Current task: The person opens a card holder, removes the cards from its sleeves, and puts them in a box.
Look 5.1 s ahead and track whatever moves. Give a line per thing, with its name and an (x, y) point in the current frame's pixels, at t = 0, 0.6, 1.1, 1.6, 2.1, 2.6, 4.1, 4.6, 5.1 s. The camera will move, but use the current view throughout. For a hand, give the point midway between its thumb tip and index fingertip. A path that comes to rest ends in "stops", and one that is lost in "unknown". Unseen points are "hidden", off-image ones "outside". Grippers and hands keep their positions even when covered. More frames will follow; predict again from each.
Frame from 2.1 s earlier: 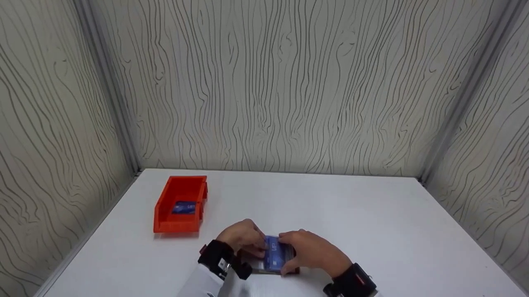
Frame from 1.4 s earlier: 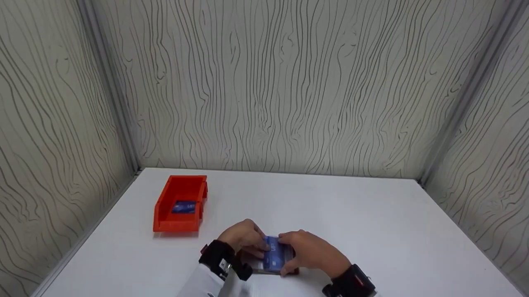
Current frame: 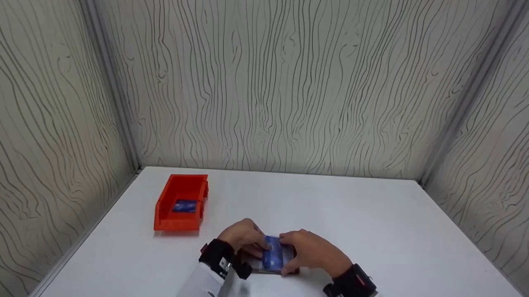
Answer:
blue card: (273, 253) (271, 253) (269, 252) (268, 251) (265, 251) (263, 250) (249, 237) (237, 226) (205, 197)
left hand: (274, 252) (272, 251) (270, 250) (269, 249) (268, 248) (267, 248) (253, 233) (243, 222) (213, 198)

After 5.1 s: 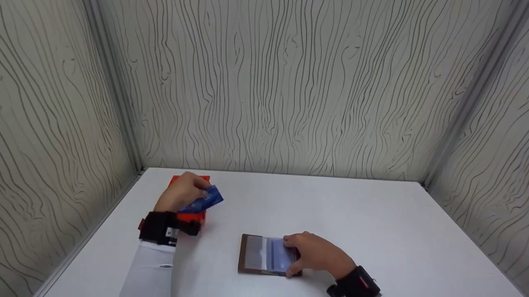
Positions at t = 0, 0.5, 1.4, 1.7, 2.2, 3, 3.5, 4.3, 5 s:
blue card: (207, 199) (190, 184) (192, 206) (191, 210) (185, 214) stops
left hand: (216, 200) (197, 188) (196, 207) (196, 207) (197, 201) (266, 250) (262, 267) stops
right hand: (292, 270) (291, 270) (291, 268) (291, 268) (291, 268) (290, 267) (291, 271) (290, 270) (293, 251)

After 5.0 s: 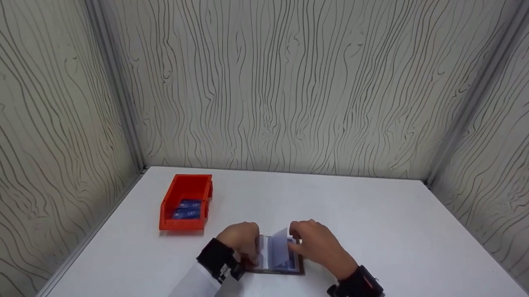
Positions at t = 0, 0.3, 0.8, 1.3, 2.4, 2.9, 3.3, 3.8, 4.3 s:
blue card: (289, 262) (289, 262) (289, 262) (289, 262) (289, 262) (289, 262) (284, 253) stops
left hand: (261, 265) (256, 256) (252, 247) (256, 250) (275, 256) stops
right hand: (296, 249) (292, 251) (273, 253) (266, 263) (291, 267) (292, 265) (292, 265) (287, 264) (287, 265)

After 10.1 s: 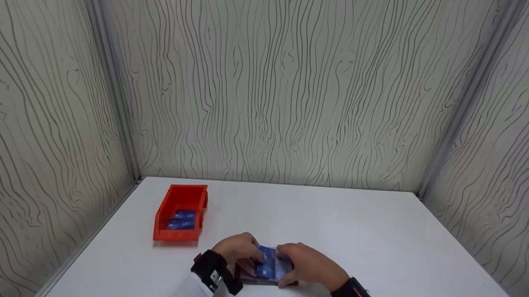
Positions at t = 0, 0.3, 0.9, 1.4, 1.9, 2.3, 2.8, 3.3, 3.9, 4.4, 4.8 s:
blue card: (265, 262) (265, 262) (264, 262) (265, 261) (262, 260) (259, 259) (251, 247) (232, 223) (207, 204) (186, 191) (191, 198)
left hand: (269, 263) (268, 262) (267, 262) (269, 264) (267, 261) (265, 259) (258, 247) (237, 226) (213, 206) (192, 194) (194, 200)

